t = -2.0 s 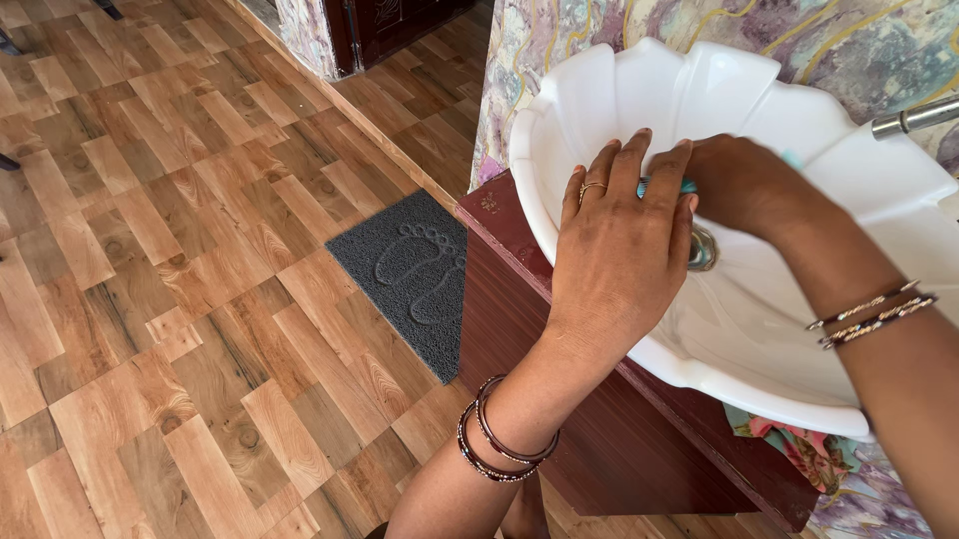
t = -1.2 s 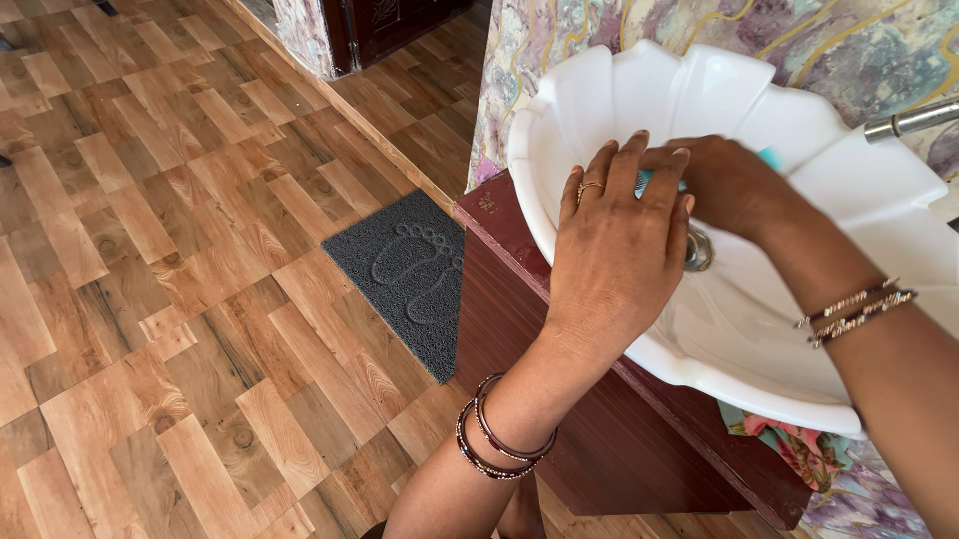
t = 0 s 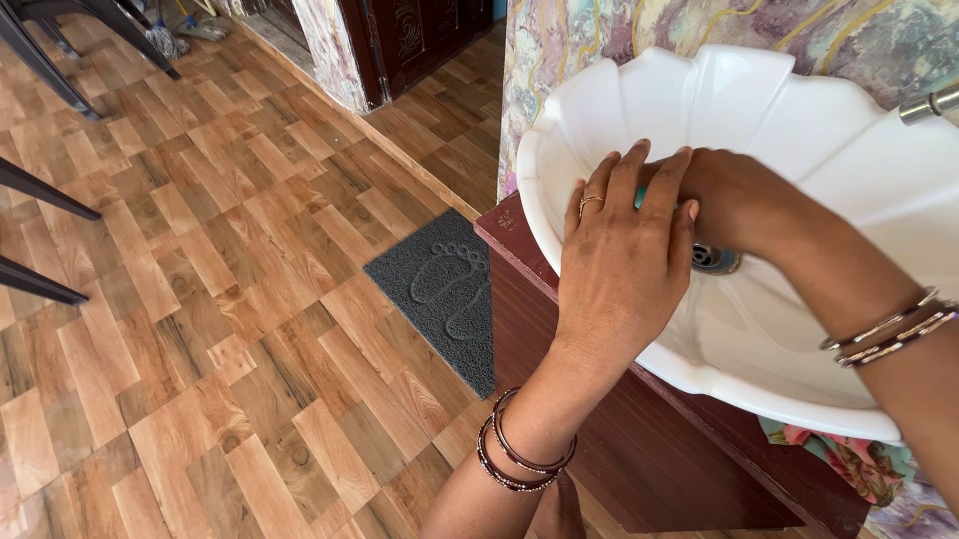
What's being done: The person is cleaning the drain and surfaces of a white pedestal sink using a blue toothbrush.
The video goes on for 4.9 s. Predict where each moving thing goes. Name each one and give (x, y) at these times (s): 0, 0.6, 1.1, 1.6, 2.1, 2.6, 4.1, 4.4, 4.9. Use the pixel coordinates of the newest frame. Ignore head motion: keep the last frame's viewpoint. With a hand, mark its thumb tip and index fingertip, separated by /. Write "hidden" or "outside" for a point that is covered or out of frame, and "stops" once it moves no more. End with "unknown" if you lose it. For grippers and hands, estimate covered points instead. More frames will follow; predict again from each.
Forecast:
turquoise scrub brush: (686, 213) (683, 218) (709, 228) (718, 203) (777, 203) (770, 219) (706, 165) (800, 160) (802, 82)
left hand: (686, 207)/(678, 149) (687, 203)/(679, 148) (682, 208)/(673, 157) (689, 210)/(675, 157) (685, 211)/(680, 174) (681, 209)/(675, 169) (699, 202)/(698, 146) stops
right hand: (673, 217)/(661, 197) (672, 223)/(681, 216) (687, 229)/(696, 221) (695, 213)/(693, 193) (713, 217)/(711, 187) (725, 224)/(749, 207) (670, 210)/(685, 217) (753, 188)/(787, 212) (808, 128)/(821, 88)

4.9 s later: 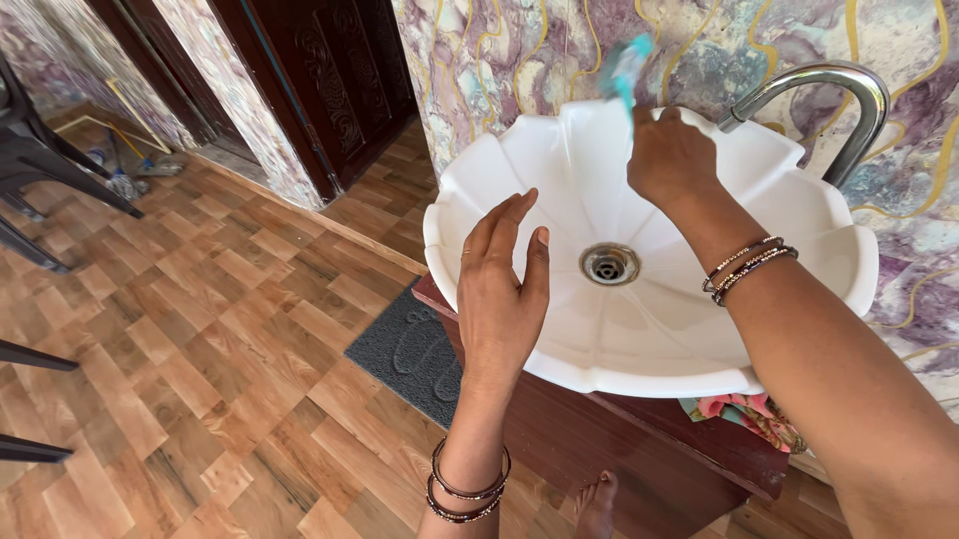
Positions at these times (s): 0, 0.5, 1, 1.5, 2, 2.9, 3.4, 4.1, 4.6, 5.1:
turquoise scrub brush: (634, 117) (605, 139) (607, 150) (582, 168) (555, 179) (586, 156) (658, 132) (539, 222) (580, 184) (620, 204)
left hand: (542, 232)/(531, 194) (549, 242)/(540, 209) (565, 257)/(557, 239) (572, 260)/(564, 242) (571, 266)/(558, 247) (590, 288)/(565, 263) (587, 285)/(564, 265) (572, 281)/(537, 238) (543, 256)/(515, 204) (552, 259)/(525, 204)
right hand: (650, 150)/(651, 118) (620, 155)/(618, 137) (616, 160)/(610, 137) (591, 186)/(579, 161) (550, 193)/(549, 166) (603, 184)/(589, 157) (659, 149)/(662, 117) (551, 255)/(532, 248) (571, 212)/(570, 199) (611, 209)/(613, 194)

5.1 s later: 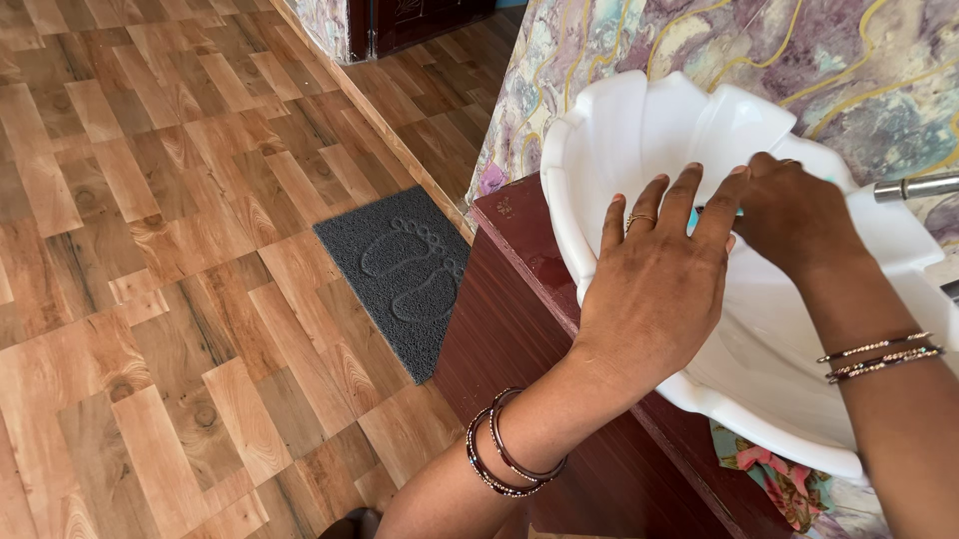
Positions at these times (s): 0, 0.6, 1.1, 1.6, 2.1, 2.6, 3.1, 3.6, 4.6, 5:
turquoise scrub brush: (742, 213) (728, 209) (737, 205) (748, 196) (755, 195) (729, 181) (675, 220) (681, 207) (679, 225) (682, 229)
left hand: (721, 245)/(734, 165) (653, 243)/(648, 203) (668, 229)/(649, 215) (695, 253)/(682, 171) (692, 248)/(672, 183) (690, 253)/(662, 189) (692, 251)/(673, 194) (692, 255)/(676, 192) (683, 241)/(664, 187) (676, 239)/(661, 188)
right hand: (730, 214)/(739, 199) (703, 223)/(693, 204) (700, 229)/(695, 210) (705, 215)/(704, 186) (697, 222)/(692, 205) (702, 205)/(690, 189) (688, 239)/(672, 199) (700, 223)/(688, 184) (695, 238)/(679, 204) (690, 234)/(684, 206)

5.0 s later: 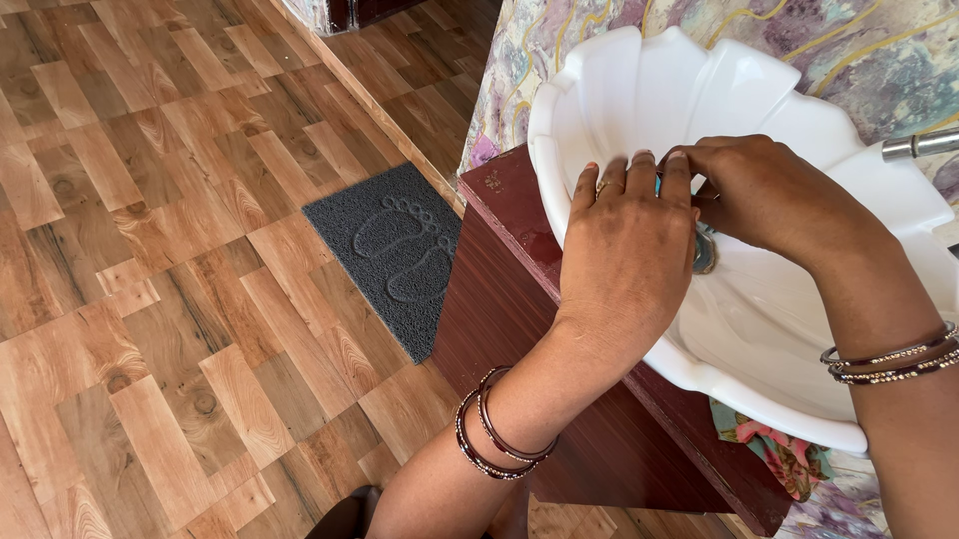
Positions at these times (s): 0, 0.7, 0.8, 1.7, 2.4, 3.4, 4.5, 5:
turquoise scrub brush: (683, 202) (723, 192) (717, 194) (698, 183) (770, 185) (709, 189) (715, 228) (685, 226)
left hand: (678, 212)/(663, 157) (690, 202)/(693, 123) (679, 212)/(697, 129) (679, 206)/(685, 140) (684, 212)/(679, 152) (702, 229)/(680, 181) (709, 231)/(690, 182) (723, 205)/(713, 116)
right hand: (692, 207)/(685, 177) (692, 193)/(696, 179) (695, 192)/(700, 188) (680, 184)/(663, 156) (715, 197)/(715, 168) (691, 201)/(681, 172) (687, 204)/(693, 197) (660, 209)/(676, 208)

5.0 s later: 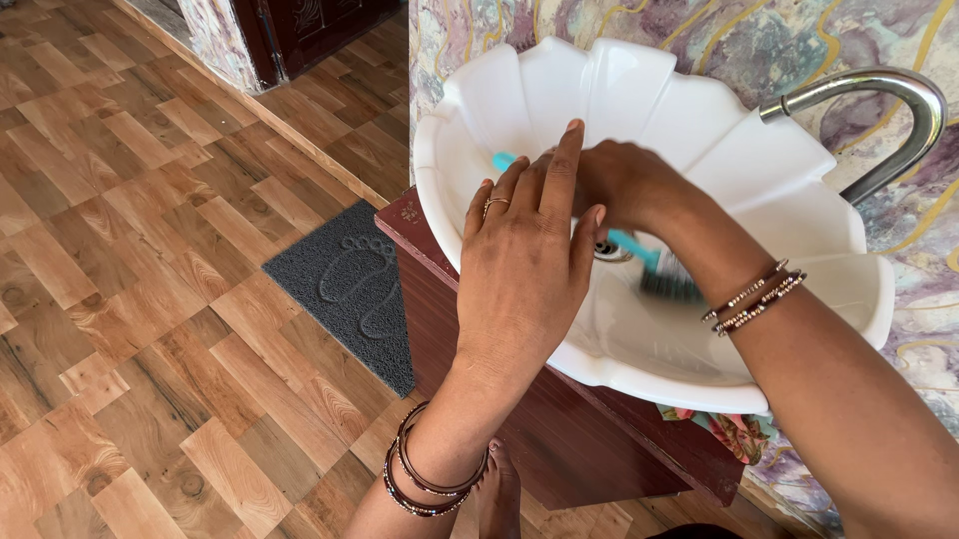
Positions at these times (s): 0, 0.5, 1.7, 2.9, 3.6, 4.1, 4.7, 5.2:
turquoise scrub brush: (596, 222) (590, 223) (619, 153) (599, 170) (654, 162) (634, 197) (661, 195) (631, 202)
left hand: (594, 207)/(563, 129) (591, 208)/(566, 132) (587, 224)/(567, 176) (597, 226)/(573, 180) (587, 174)/(543, 90) (564, 174)/(558, 106) (574, 175)/(562, 110) (571, 185)/(563, 128)
right hand: (570, 210)/(586, 205) (579, 231)/(580, 218) (591, 177)/(584, 158) (602, 179)/(585, 156) (628, 169)/(644, 175) (637, 217)/(645, 180) (696, 212)/(679, 187) (659, 219)/(641, 201)

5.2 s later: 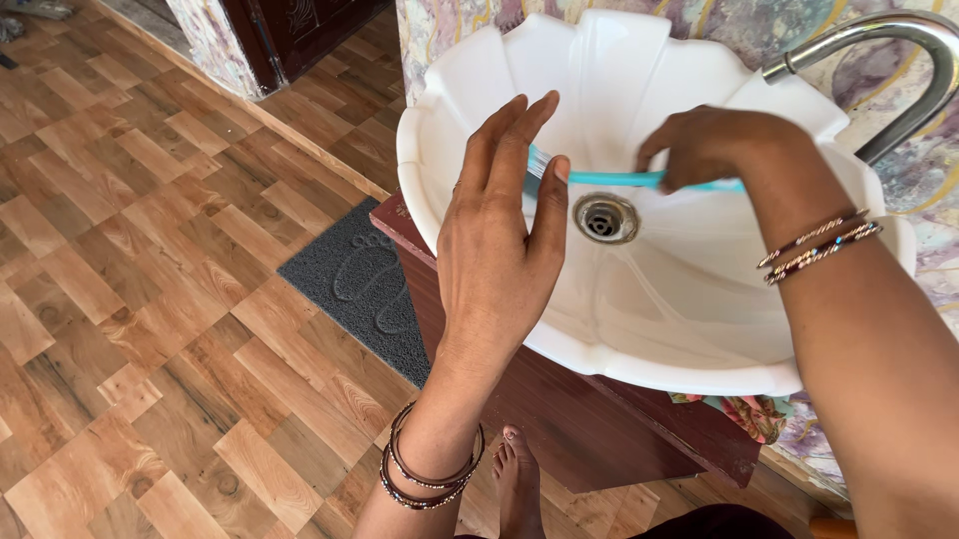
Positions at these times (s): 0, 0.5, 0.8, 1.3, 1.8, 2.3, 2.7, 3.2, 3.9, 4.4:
turquoise scrub brush: (632, 180) (620, 180) (615, 179) (631, 176) (643, 184) (649, 170) (593, 166) (573, 176) (600, 174) (592, 162)
left hand: (556, 169)/(543, 110) (554, 169)/(542, 111) (556, 169)/(545, 109) (566, 167)/(551, 98) (571, 171)/(555, 106) (573, 170)/(558, 106) (574, 170)/(560, 106) (567, 160)/(559, 102) (548, 147)/(547, 99) (555, 152)/(549, 101)
right hand: (662, 196)/(643, 178) (640, 195)/(618, 177) (643, 189)/(617, 178) (653, 175)/(629, 175) (672, 158)/(646, 174) (652, 153)/(657, 155) (620, 149)/(603, 157) (608, 179)/(617, 176) (642, 184)/(613, 176) (617, 179)/(616, 170)

